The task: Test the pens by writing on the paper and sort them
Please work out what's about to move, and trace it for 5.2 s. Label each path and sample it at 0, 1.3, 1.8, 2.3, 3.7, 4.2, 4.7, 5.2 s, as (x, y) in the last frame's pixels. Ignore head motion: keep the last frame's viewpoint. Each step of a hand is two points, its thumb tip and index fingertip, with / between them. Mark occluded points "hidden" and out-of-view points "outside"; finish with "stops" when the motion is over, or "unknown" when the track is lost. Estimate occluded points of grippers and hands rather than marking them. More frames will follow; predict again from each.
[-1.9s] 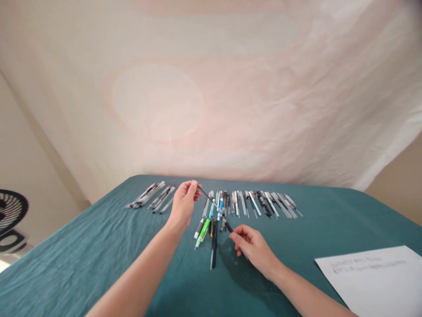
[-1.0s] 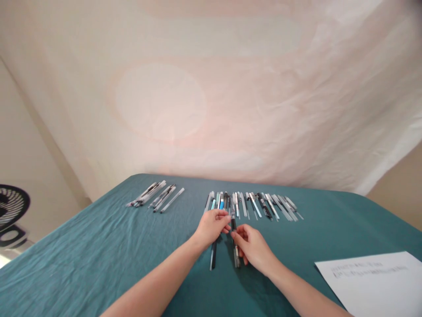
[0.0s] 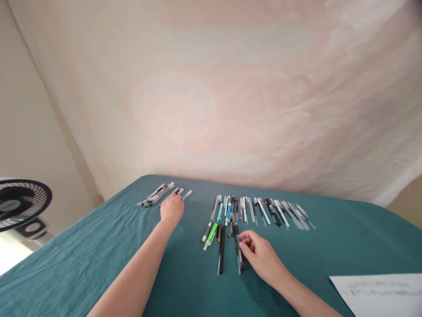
frosted gray pen: (182, 200) (203, 193) (260, 249) (246, 254) (232, 240) (232, 239) (238, 237) (237, 224)
small translucent pen cap: hidden hidden (263, 230) hidden (247, 235) (243, 230) stops
left hand: (183, 202)/(183, 200) (203, 196)/(206, 190) (265, 246)/(268, 247) (256, 229)/(255, 243) (235, 212)/(235, 217) (234, 213)/(234, 217) (238, 216)/(241, 219) (225, 206)/(225, 206)
right hand: (243, 243)/(240, 240) (246, 235)/(243, 238) (268, 222)/(257, 225) (256, 226)/(247, 230) (248, 229)/(250, 227) (247, 235)/(246, 238) (251, 231)/(249, 241) (246, 239)/(244, 252)

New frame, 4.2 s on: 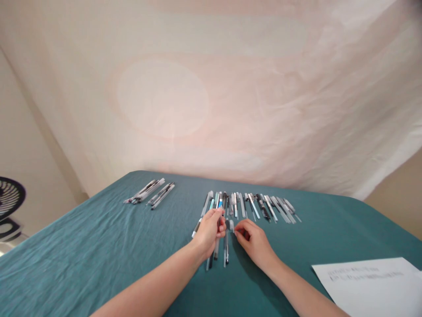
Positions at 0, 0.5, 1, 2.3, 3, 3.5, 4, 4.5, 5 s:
frosted gray pen: (218, 236) (224, 234) (224, 221) (228, 212) (226, 213) (225, 211) stops
left hand: (223, 209)/(223, 213) (227, 212)/(230, 215) (215, 202)/(215, 203) (232, 212)/(232, 211) (231, 211)/(232, 211) (229, 209)/(228, 210) stops
right hand: (236, 231)/(235, 233) (240, 226)/(238, 237) (235, 234)/(232, 247) (250, 218)/(247, 227) (248, 217)/(243, 227) (249, 216)/(243, 229) (246, 217)/(239, 232) (240, 222)/(239, 230) (238, 224)/(238, 232)

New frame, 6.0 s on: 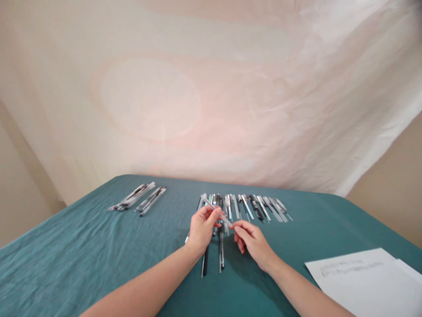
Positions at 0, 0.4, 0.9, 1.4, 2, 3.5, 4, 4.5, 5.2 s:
frosted gray pen: (218, 213) (218, 213) (218, 213) (208, 204) (210, 207) stops
thin ink refill: hidden hidden hidden (223, 227) (232, 240) (230, 254) (230, 257) stops
left hand: (220, 210)/(221, 210) (220, 210)/(221, 210) (222, 211)/(222, 211) (210, 201)/(212, 206) (213, 204)/(214, 208) stops
right hand: (235, 226)/(231, 230) (234, 230)/(233, 235) (233, 231)/(231, 236) (231, 234)/(229, 239) (232, 231)/(226, 239) (234, 229)/(229, 222) (230, 235)/(222, 235) (229, 238)/(231, 238) (229, 237)/(225, 237)

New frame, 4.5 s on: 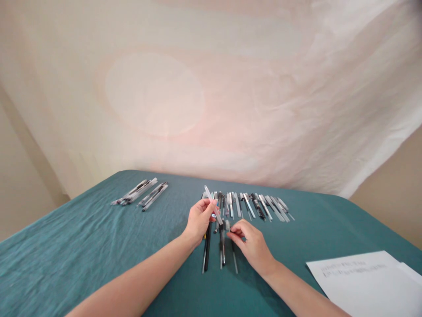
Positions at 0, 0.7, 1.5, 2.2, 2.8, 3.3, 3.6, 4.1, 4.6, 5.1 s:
frosted gray pen: (214, 204) (214, 205) (215, 206) (238, 234) (238, 245) stops
clear pen with black grip: (151, 195) (151, 195) (151, 195) (151, 195) (151, 195) (151, 195) (151, 195) (151, 189) (192, 201) (229, 212)
left hand: (217, 201)/(217, 205) (217, 202)/(217, 205) (219, 204)/(220, 206) (239, 225)/(240, 235) (195, 188)/(196, 191) (161, 191)/(158, 188) (159, 193)/(155, 191) (160, 195)/(157, 193) unknown
right hand: (231, 235)/(232, 235) (231, 234)/(227, 234) (229, 235)/(230, 238) (243, 219)/(240, 226) (236, 228)/(238, 236) (238, 227)/(240, 237) (237, 227)/(240, 237) (237, 228)/(239, 237) (238, 226)/(240, 236) (256, 212)/(246, 212)

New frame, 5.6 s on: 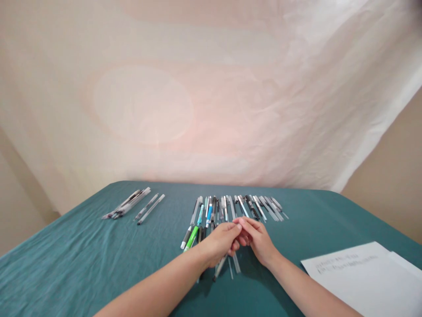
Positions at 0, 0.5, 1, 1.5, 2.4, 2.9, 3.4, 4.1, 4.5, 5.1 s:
clear pen with black grip: (227, 253) (223, 258) (219, 246) (214, 241) (226, 236) (231, 223) (232, 225) (232, 224) (232, 225) (236, 223)
clear pen cap with black clip: (234, 211) (237, 217) (239, 223) (234, 230) hidden hidden hidden hidden hidden hidden
left hand: (244, 225)/(245, 238) (242, 225)/(243, 235) (228, 214)/(235, 223) (222, 213)/(229, 214) (222, 208)/(226, 207) (220, 205)/(228, 205) (220, 206)/(226, 205) (222, 208)/(226, 206) (222, 209)/(227, 207) (214, 201)/(218, 201)
right hand: (242, 220)/(235, 222) (240, 221)/(236, 231) (245, 215)/(239, 217) (234, 223)/(235, 227) (233, 230)/(231, 240) (234, 228)/(228, 231) (234, 227)/(232, 232) (236, 225)/(233, 231) (237, 224)/(231, 228) (236, 225)/(236, 224)

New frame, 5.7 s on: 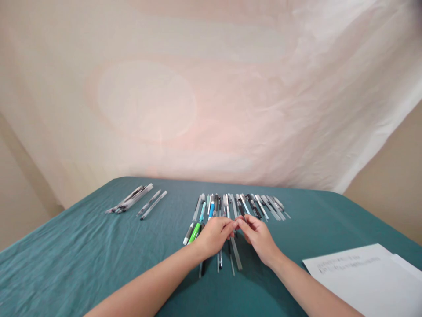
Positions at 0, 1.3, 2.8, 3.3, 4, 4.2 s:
clear pen with black grip: (243, 225) (240, 224) (245, 245) stops
thin ink refill: hidden hidden (221, 212) (230, 228) (253, 244) (253, 248)
left hand: (236, 223)/(236, 238) (231, 212)/(232, 212) (211, 191)/(211, 195) (222, 202)/(222, 207) (216, 202)/(215, 200) (202, 193)/(202, 191)
right hand: (239, 221)/(236, 224) (241, 218)/(235, 228) (241, 232)/(241, 230) (240, 223)/(238, 229) (249, 234)/(250, 238) (250, 236)/(251, 242)

